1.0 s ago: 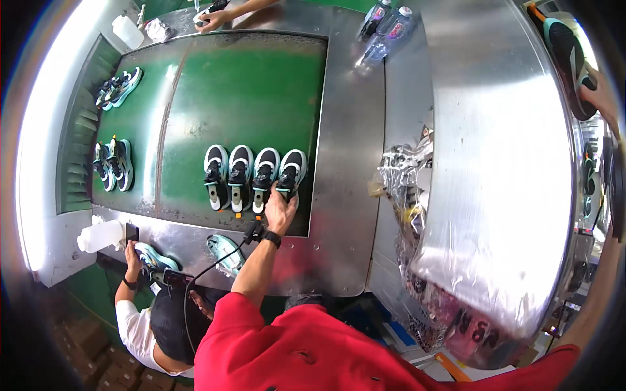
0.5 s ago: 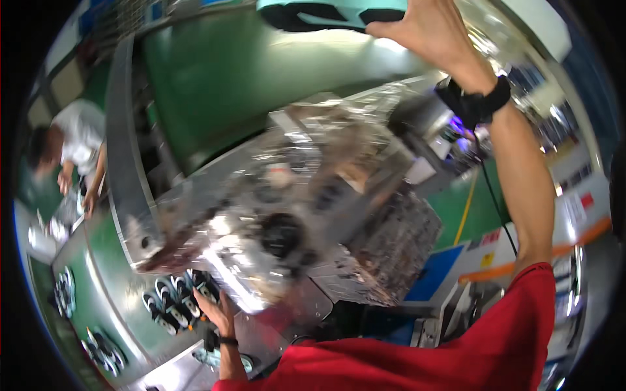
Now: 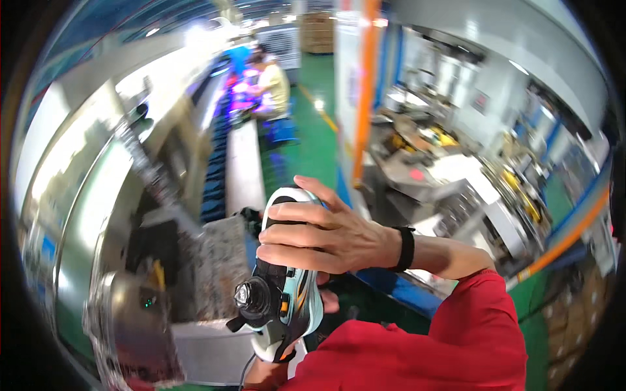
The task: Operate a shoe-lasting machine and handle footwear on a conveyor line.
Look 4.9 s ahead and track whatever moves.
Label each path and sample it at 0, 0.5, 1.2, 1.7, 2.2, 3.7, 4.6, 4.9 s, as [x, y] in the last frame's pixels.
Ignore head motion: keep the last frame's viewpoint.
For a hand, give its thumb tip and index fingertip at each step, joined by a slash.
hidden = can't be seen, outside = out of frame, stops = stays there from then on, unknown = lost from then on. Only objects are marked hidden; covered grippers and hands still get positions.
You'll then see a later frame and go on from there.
black and teal sneaker: [289, 274] [483, 215] [526, 247] [470, 198] [474, 193] stops
black and teal sneaker: hidden [522, 202] [471, 194] [461, 189] [412, 211] [382, 275] outside outside
left hand: [266, 278]/[312, 263] [470, 236]/[454, 215] [469, 209]/[460, 198] [438, 214]/[434, 210] [379, 238]/[375, 236] [372, 297]/[363, 293] outside [219, 380]/[220, 374]
right hand: [296, 263]/[264, 250] [476, 232]/[482, 216] [528, 255]/[536, 252] [472, 192]/[478, 195] [453, 212]/[454, 205] [501, 156]/[500, 151] [382, 305]/[379, 304] [377, 309]/[375, 307]

